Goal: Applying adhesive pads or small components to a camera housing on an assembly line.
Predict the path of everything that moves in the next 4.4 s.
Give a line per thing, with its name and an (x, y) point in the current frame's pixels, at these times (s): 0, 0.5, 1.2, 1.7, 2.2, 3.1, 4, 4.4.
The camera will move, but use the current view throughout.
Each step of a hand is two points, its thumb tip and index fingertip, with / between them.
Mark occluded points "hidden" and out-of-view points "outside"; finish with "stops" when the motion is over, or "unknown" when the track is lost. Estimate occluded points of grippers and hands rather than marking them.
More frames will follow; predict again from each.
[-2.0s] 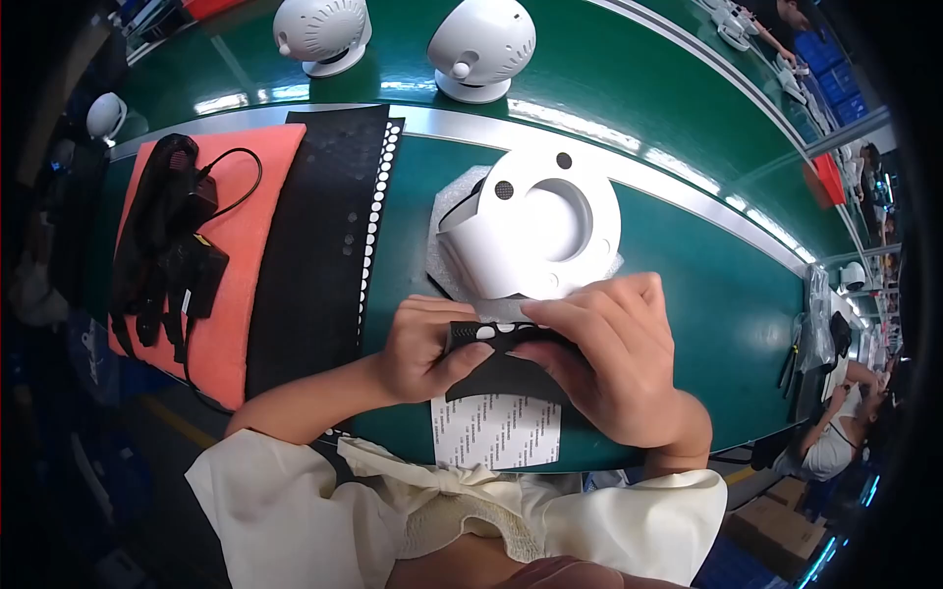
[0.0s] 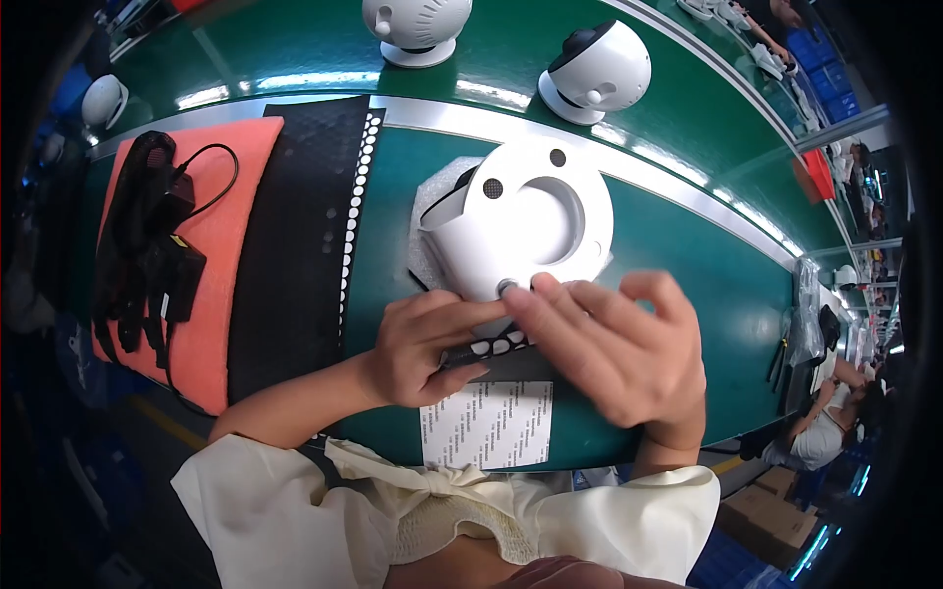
black adhesive pad sheet: (494, 355) (535, 342) (522, 342) (530, 354) (524, 349) (519, 343) (550, 367) (550, 366)
white round camera housing: (519, 218) (519, 218) (519, 218) (520, 216) (525, 218) (537, 222) outside (684, 93)
small round black pad: (508, 290) (531, 285) (531, 285) (528, 281) (523, 280) (514, 281) hidden hidden
left hand: (484, 364)/(498, 319) (481, 373)/(466, 339) (471, 366)/(470, 296) (483, 364)/(474, 336) (479, 360)/(475, 318) (485, 352)/(484, 328) (500, 397)/(495, 378) (500, 392)/(494, 375)
right hand: (573, 309)/(545, 273) (614, 247)/(610, 243) (599, 276)/(600, 240) (574, 242)/(581, 270) (576, 240)/(552, 232) (596, 225)/(563, 231) (530, 72)/(523, 66) (540, 93)/(550, 71)

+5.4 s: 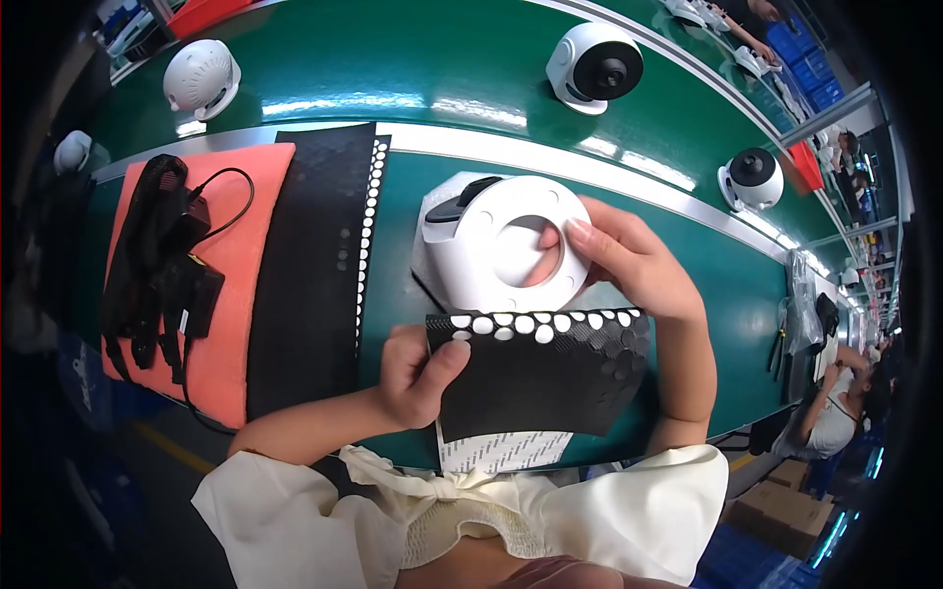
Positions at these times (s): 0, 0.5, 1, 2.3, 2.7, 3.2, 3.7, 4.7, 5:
black adhesive pad sheet: (536, 368) (518, 350) (514, 356) (534, 342) (523, 346) (498, 350) (532, 340) (520, 342) (510, 347)
small round black pad: hidden hidden hidden (571, 241) (492, 233) (481, 228) (471, 222) stops
small round black pad: hidden hidden hidden (576, 194) (576, 197) (576, 201) (576, 205) (542, 197) (542, 198)
left hand: (463, 342)/(456, 365) (451, 336)/(476, 289) (470, 333)/(469, 309) (498, 360)/(505, 334) (499, 362)/(513, 328) (497, 361)/(511, 326) (500, 358)/(512, 325) (491, 356)/(493, 335) (487, 356)/(471, 345)
right hand: (584, 212)/(554, 234) (587, 336)/(597, 293) (581, 317)/(585, 298) (580, 246)/(584, 191) (503, 222)/(483, 174) (497, 249)/(456, 203) (575, 221)/(574, 186) (576, 239)/(565, 202) (581, 353)/(582, 319)

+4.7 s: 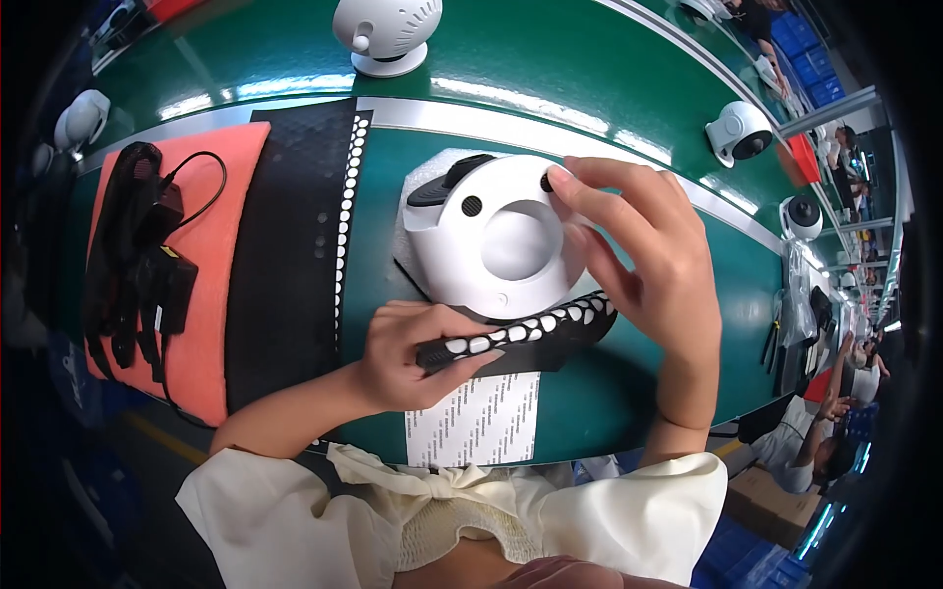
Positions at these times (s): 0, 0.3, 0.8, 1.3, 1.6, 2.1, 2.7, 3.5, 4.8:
black adhesive pad sheet: (519, 339) (508, 347) (500, 345) (493, 350) (500, 361) (493, 352) (525, 350) (531, 363) (513, 365)
white round camera housing: (495, 237) (495, 237) (495, 237) (495, 237) (495, 237) (495, 237) (495, 237) (495, 237) (522, 221)
left hand: (487, 353)/(490, 331) (483, 353)/(465, 342) (480, 345)/(465, 332) (480, 342)/(464, 327) (482, 344)/(452, 348) (483, 343)/(443, 352) (492, 365)/(484, 346) (496, 378)/(485, 362) (472, 382)/(469, 369)
right hand: (584, 229)/(575, 188) (586, 356)/(590, 321) (571, 336)/(580, 318) (544, 342)/(562, 324) (545, 352)/(551, 326) (558, 368)/(554, 342) (529, 297)/(541, 267) (586, 276)/(585, 266) (492, 196)/(522, 200)

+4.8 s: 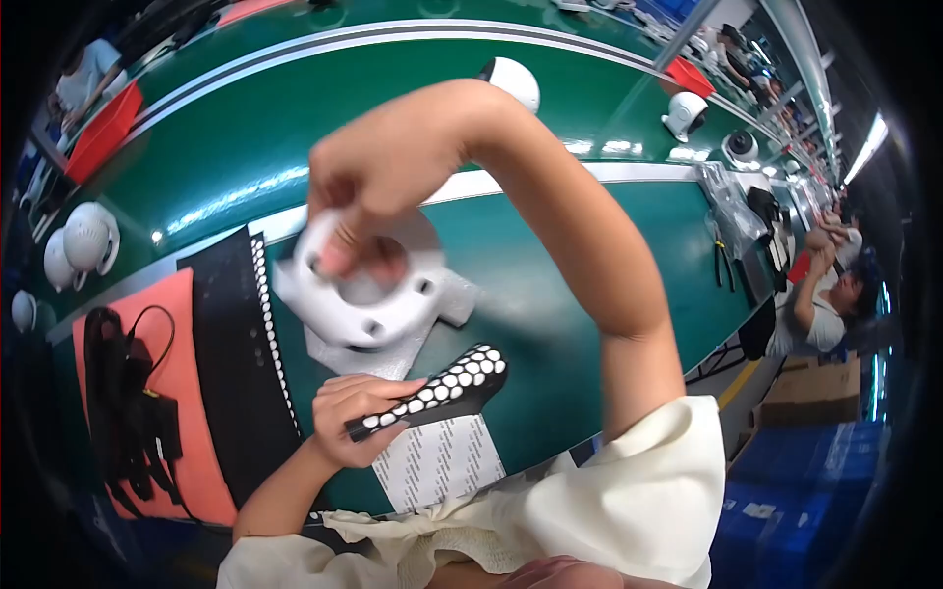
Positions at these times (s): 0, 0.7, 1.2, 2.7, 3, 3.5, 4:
black adhesive pad sheet: (435, 395) (426, 386) (423, 392) (404, 413) (402, 411) (385, 415) (404, 420)
white round camera housing: (365, 280) (474, 124) stops
white round camera housing: (510, 84) (510, 84) (562, 107) (367, 310) stops
left hand: (407, 420)/(395, 410) (388, 413)/(383, 393) (387, 413)/(376, 407) (378, 422)/(352, 378) (369, 409)/(359, 388) (359, 407)/(349, 394) (381, 431)/(380, 408)
right hand: (327, 273)/(365, 263) (383, 160)/(392, 132) (517, 148)/(523, 151) (455, 381)/(458, 355) (452, 382)/(443, 354) (445, 372)/(412, 356) (356, 331)/(325, 248)

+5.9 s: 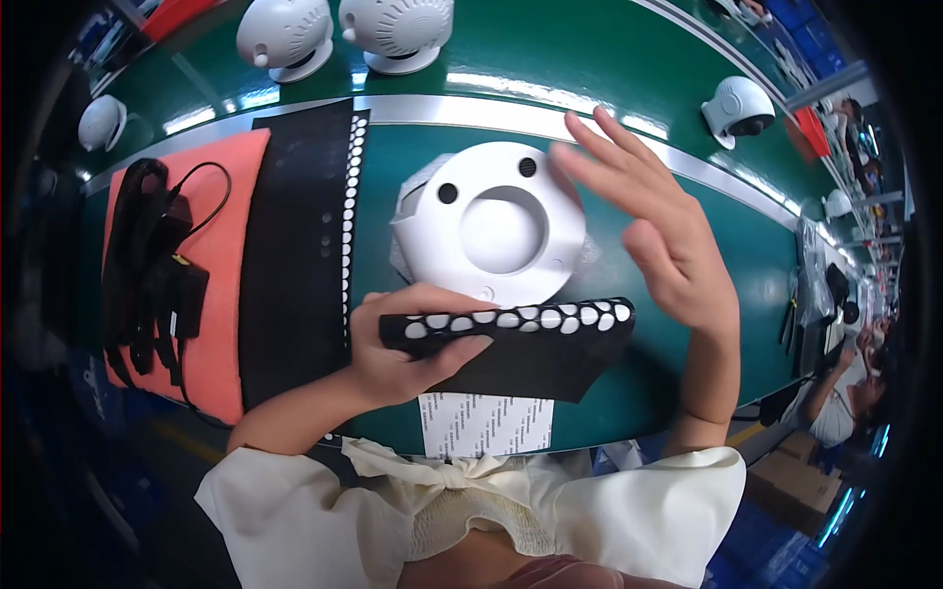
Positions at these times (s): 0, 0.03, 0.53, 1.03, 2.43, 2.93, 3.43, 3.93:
black adhesive pad sheet: (513, 346) (512, 348) (523, 357) (513, 364) (462, 359) (528, 348) (505, 349) (529, 334)
left hand: (486, 342)/(488, 311) (483, 341)/(481, 311) (480, 332)/(474, 313) (474, 335)/(446, 332) (491, 354)/(472, 337) (520, 385)/(484, 356) (514, 371)/(485, 344) (511, 369)/(476, 347)
right hand: (606, 240)/(583, 163) (633, 257)/(601, 164) (577, 329)/(597, 313) (576, 356)/(598, 314) (512, 356)/(492, 335) (543, 282)/(528, 250) (535, 304)/(500, 282) (581, 259)/(580, 251)

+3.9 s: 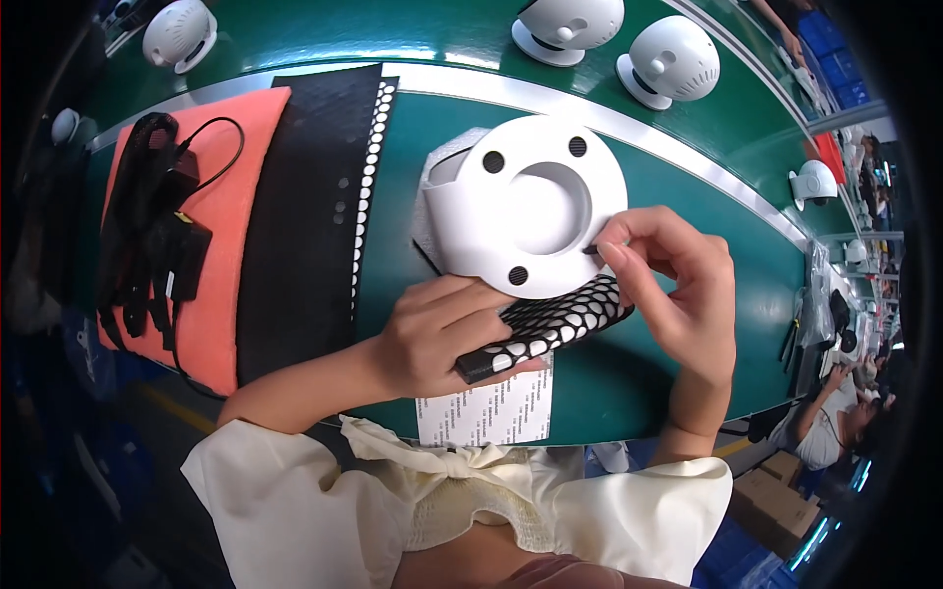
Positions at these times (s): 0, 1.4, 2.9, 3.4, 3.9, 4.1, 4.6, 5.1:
black adhesive pad sheet: (548, 327) (554, 356) (541, 385) (526, 333) (523, 324) (520, 322) (515, 310) (521, 313)
white round camera housing: (528, 206) outside (716, 62) stops
white round camera housing: (569, 22) (569, 22) (528, 210) (540, 189) stops
left hand: (525, 360)/(493, 336) (524, 391)/(491, 369) (496, 360)/(467, 345) (472, 306)/(453, 293) (483, 302)/(466, 250) (479, 295)/(472, 271) (477, 279)/(472, 264) (496, 296)/(493, 278)
right hand: (612, 255)/(612, 248) (505, 48)/(510, 46) (589, 153)/(563, 185) (629, 179)/(629, 172) (593, 319)/(621, 279) (600, 306)/(621, 281) (613, 282)/(615, 255) (650, 263)/(680, 218)

